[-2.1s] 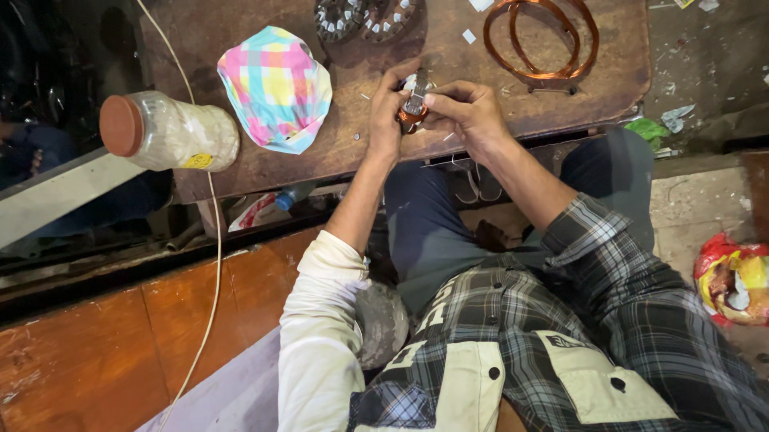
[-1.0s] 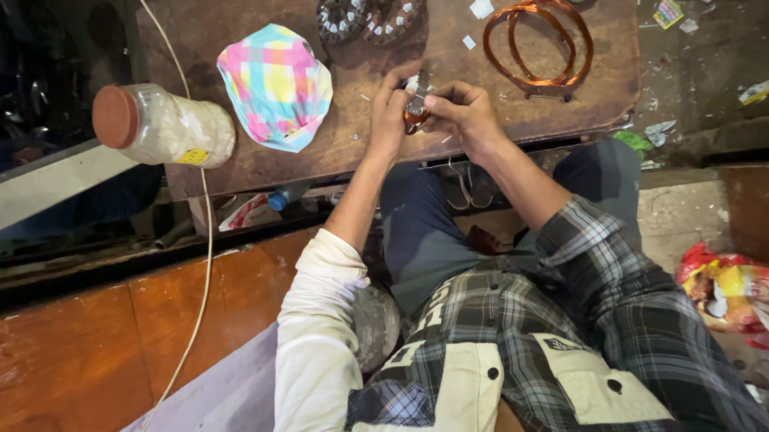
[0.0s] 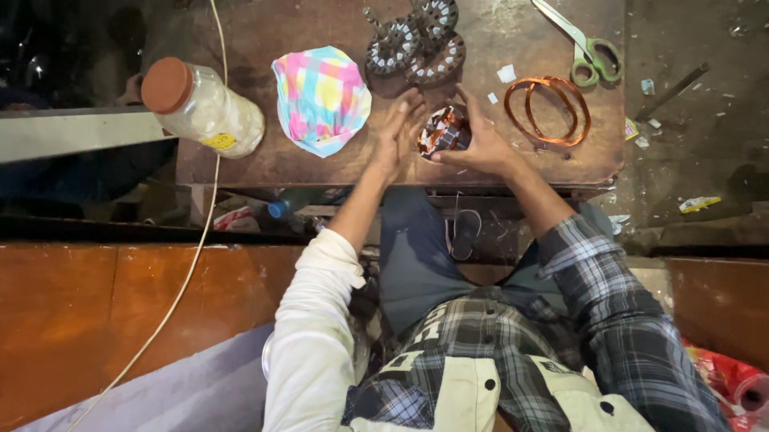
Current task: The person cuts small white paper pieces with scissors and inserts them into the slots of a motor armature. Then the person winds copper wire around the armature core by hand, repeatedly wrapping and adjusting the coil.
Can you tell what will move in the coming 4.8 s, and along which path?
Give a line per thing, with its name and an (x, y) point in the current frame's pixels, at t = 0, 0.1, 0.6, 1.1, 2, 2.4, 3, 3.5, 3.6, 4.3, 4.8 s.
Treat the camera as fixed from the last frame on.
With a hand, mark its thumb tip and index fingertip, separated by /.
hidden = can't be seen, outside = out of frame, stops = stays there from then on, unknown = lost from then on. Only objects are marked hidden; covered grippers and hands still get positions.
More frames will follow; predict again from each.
left hand: (402, 98)/(416, 85) (409, 104)/(416, 84) (440, 106)/(447, 89) (458, 105)/(454, 108) (432, 139)/(437, 121) (437, 137)/(441, 117) (444, 127)/(444, 123) (461, 99)/(453, 112) (458, 98)/(450, 109) (467, 105)/(452, 109) (441, 146)/(444, 114)
right hand: (437, 159)/(461, 84) (446, 150)/(461, 98) (462, 131)/(462, 124) (467, 117)/(461, 112) (447, 141)/(446, 123) (451, 143)/(451, 123) (451, 141)/(453, 129) (453, 133)/(470, 107) (451, 133)/(464, 109) (450, 135)/(464, 111) (452, 129)/(452, 127)

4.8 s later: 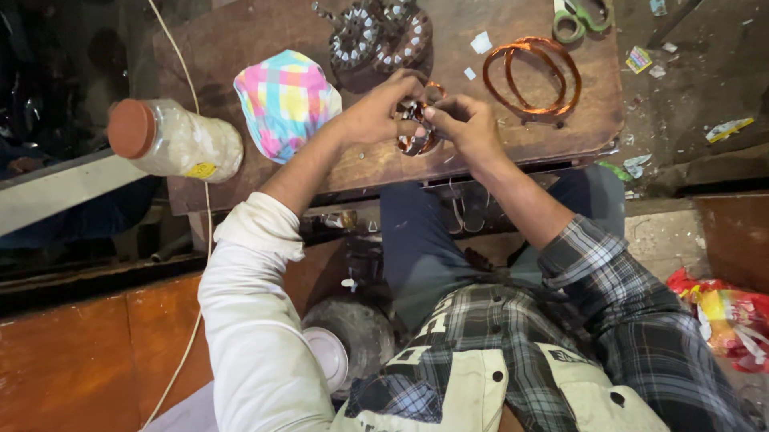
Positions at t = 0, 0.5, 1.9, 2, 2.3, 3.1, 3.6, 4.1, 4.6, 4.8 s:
left hand: (423, 135)/(420, 101) (424, 133)/(417, 112) (407, 122)/(414, 113) (406, 126)/(410, 119) (409, 127)/(414, 121) (422, 144)/(418, 116) (417, 146)/(420, 111) (415, 146)/(415, 116) (413, 145)/(414, 117) (422, 141)/(407, 73)
right hand: (431, 115)/(432, 113) (431, 123)/(432, 116) (428, 133)/(433, 124) (425, 134)/(427, 123) (428, 133)/(431, 122) (440, 132)/(443, 121) (434, 131)/(437, 123) (435, 132)/(438, 124) (436, 133)/(448, 111) (423, 124)/(435, 104)

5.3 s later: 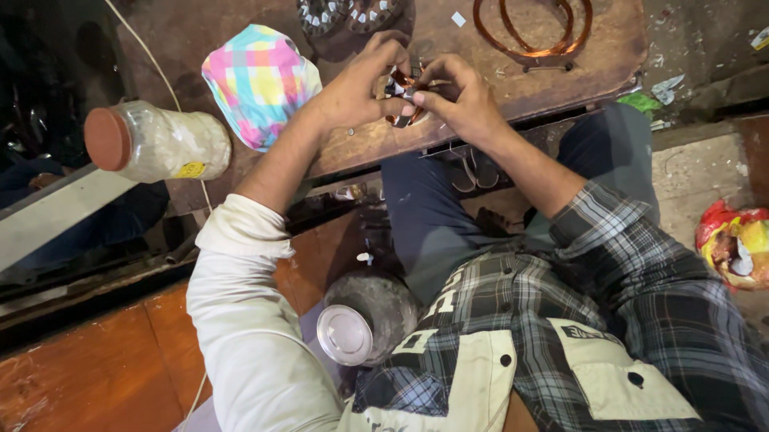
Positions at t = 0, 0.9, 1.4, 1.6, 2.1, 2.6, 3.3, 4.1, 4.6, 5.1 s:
small white paper piece: hidden hidden hidden hidden hidden outside outside (458, 119) (451, 210) (446, 214)
left hand: (410, 114)/(403, 72) (406, 99)/(399, 78) (391, 98)/(396, 87) (395, 101)/(398, 89) (396, 91)/(398, 82) (373, 113)/(348, 96) (368, 109)/(347, 99) (403, 121)/(401, 119) (451, 180)/(462, 173) (440, 184)/(442, 176)
right hand: (418, 96)/(425, 81) (423, 90)/(426, 83) (420, 95)/(424, 87) (421, 98)/(424, 89) (426, 108)/(424, 95) outside outside (481, 90)/(473, 77) (459, 205)/(456, 192) (455, 196)/(453, 179)

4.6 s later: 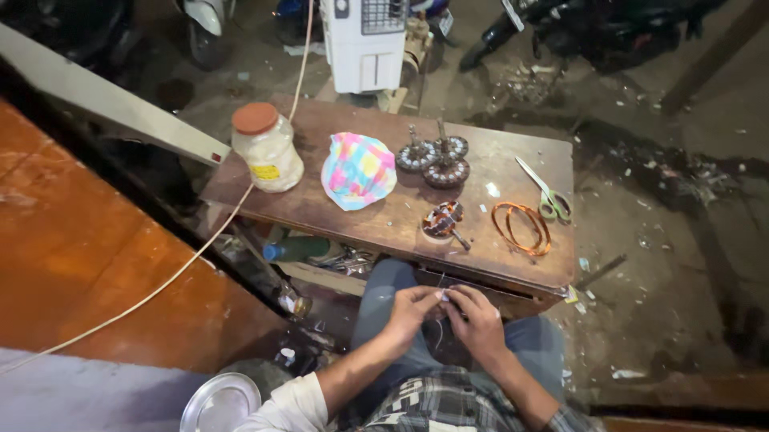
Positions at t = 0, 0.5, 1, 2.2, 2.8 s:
small white paper piece: (445, 295) (442, 295) hidden hidden (451, 231)
left hand: (438, 292)/(446, 293) (428, 291)/(430, 288) (432, 214)/(426, 202) (436, 231)/(443, 212) (435, 230)/(445, 216)
right hand: (443, 303)/(448, 291) (441, 299)/(446, 286) (467, 260)/(472, 254) (455, 248)/(455, 235) (451, 238)/(459, 231)

